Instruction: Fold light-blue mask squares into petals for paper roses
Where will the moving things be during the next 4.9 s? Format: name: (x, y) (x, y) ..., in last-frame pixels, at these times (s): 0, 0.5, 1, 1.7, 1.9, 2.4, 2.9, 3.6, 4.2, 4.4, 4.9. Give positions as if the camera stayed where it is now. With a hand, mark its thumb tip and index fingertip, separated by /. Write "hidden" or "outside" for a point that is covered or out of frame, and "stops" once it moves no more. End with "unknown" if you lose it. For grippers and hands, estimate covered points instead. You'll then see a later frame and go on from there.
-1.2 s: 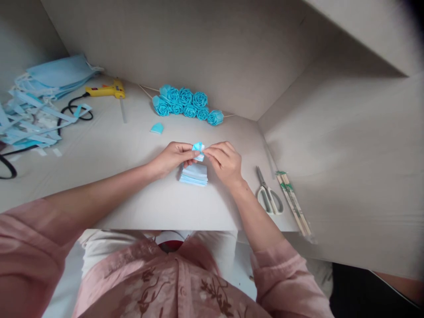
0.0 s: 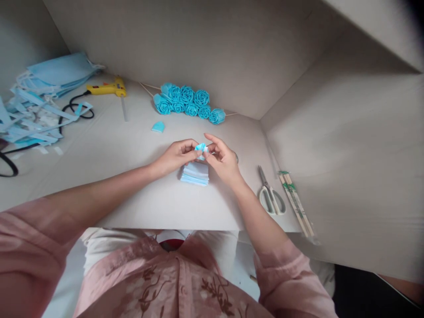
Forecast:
left hand: (206, 154)/(199, 155) (202, 150)/(197, 152) (201, 145)/(197, 152) (205, 152)/(197, 154) (205, 151)/(198, 155) (204, 151)/(197, 154) (201, 145)/(196, 155) (203, 156)/(198, 158) (203, 151)/(198, 156) (205, 157)/(199, 159) (203, 150)/(196, 156)
right hand: (202, 153)/(203, 135) (206, 151)/(210, 128) (206, 152)/(205, 137) (200, 158)/(199, 140) (200, 157)/(198, 140) (203, 154)/(200, 140) (201, 155)/(199, 139) (204, 152)/(203, 138) stops

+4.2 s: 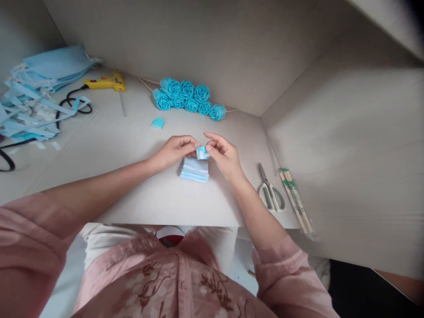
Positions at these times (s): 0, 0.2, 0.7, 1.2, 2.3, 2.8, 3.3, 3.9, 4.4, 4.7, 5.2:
folded light-blue mask petal: (202, 152) (202, 153) (203, 145) (200, 145) (205, 152) (205, 144) (191, 115) (148, 123) (142, 121) (148, 116) (143, 117)
left hand: (203, 147)/(198, 152) (205, 153)/(198, 156) (203, 146)/(196, 152) (202, 151)/(193, 153) (202, 152)/(197, 156) (200, 144)/(195, 148) (181, 118)/(178, 120) (151, 127)/(154, 119) (146, 122)/(150, 111) (158, 119)/(159, 110) (141, 103)/(143, 99)
right hand: (205, 146)/(204, 135) (205, 146)/(203, 136) (204, 148)/(203, 133) (209, 144)/(205, 133) (208, 144)/(206, 133) (210, 142)/(210, 131) (217, 138)/(214, 130) (215, 139)/(211, 133) (214, 139)/(209, 136) stops

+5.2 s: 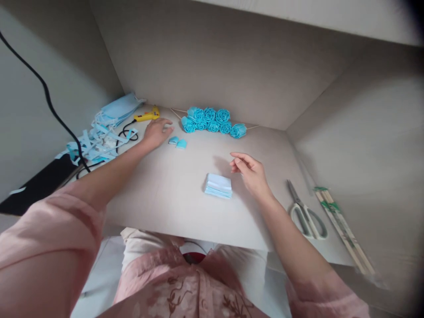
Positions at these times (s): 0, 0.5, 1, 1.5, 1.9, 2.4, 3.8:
left hand: (172, 130)/(173, 126) (154, 134)/(164, 130) (137, 135)/(138, 126) (102, 140)/(110, 136) (95, 137)/(96, 130) (153, 126)/(153, 118) unknown
right hand: (235, 159)/(230, 156) (233, 160)/(229, 157) (233, 160)/(228, 159) (230, 162)/(226, 159) (231, 161)/(226, 159) (235, 160)/(229, 158) (261, 197)/(257, 197)

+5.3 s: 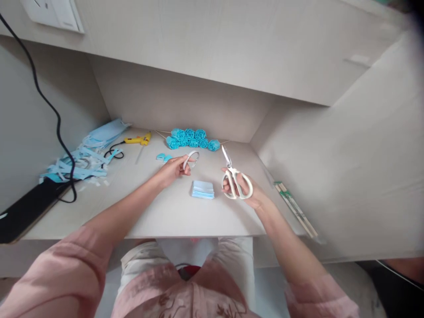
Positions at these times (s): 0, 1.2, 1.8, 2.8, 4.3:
white-handled scissors: (234, 176) (210, 174) (215, 171) (212, 175) (212, 176)
thin white tape roll: (191, 161) (197, 161) (204, 160) (195, 162) (196, 157)
left hand: (189, 155)/(194, 160) (196, 163)/(196, 174) (199, 165)/(198, 176) (190, 155)/(192, 170) (191, 157)/(194, 162)
right hand: (238, 174)/(225, 171) (215, 169)/(200, 181) (219, 168)/(204, 180) (216, 171)/(201, 183) (218, 184)/(199, 187)

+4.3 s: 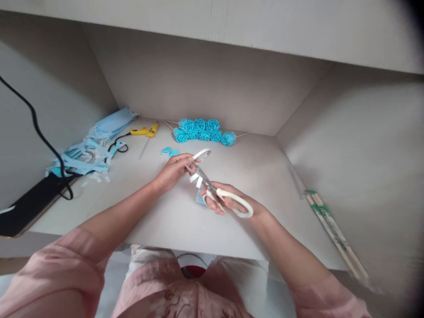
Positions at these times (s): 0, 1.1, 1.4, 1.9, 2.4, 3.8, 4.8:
white-handled scissors: (216, 192) (216, 188) (216, 189) (218, 187) (213, 194) (223, 180) (219, 187)
thin white tape roll: (201, 158) (206, 165) (205, 165) (206, 163) (200, 171) (198, 157) (204, 165)
left hand: (195, 158)/(198, 163) (196, 167)/(193, 185) (196, 170)/(194, 186) (194, 167)/(195, 184) (193, 167)/(199, 178) (192, 157)/(197, 160) (196, 165)/(206, 170)
right hand: (223, 203)/(200, 198) (223, 185)/(200, 192) (225, 185)/(201, 195) (226, 181)/(203, 192) (219, 190)/(199, 202) (227, 176)/(208, 184) (223, 180)/(204, 192)

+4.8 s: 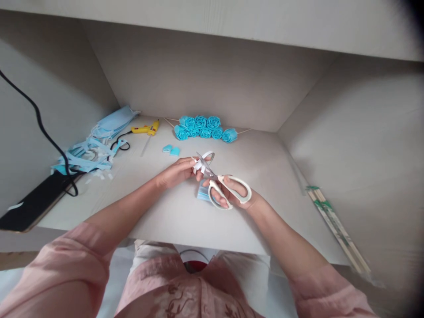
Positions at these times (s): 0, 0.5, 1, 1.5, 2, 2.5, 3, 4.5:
white-handled scissors: (220, 182) (220, 181) (218, 182) (218, 183) (217, 185) (216, 186) (213, 190) (218, 180)
thin white tape roll: (205, 161) (203, 156) (206, 159) (206, 160) (202, 157) (190, 157) (196, 164) (196, 150)
left hand: (197, 161)/(207, 166) (194, 162)/(206, 162) (191, 161)/(207, 161) (193, 163)/(211, 160) (186, 165)/(207, 159) (186, 151)/(198, 160) (200, 159)/(199, 170) (193, 154)/(200, 147)
right hand: (224, 175)/(206, 187) (224, 176)/(208, 189) (224, 179)/(205, 188) (224, 179)/(206, 190) (221, 182)/(203, 191) (219, 187)/(203, 192) (206, 196)/(199, 195) (219, 182)/(205, 184)

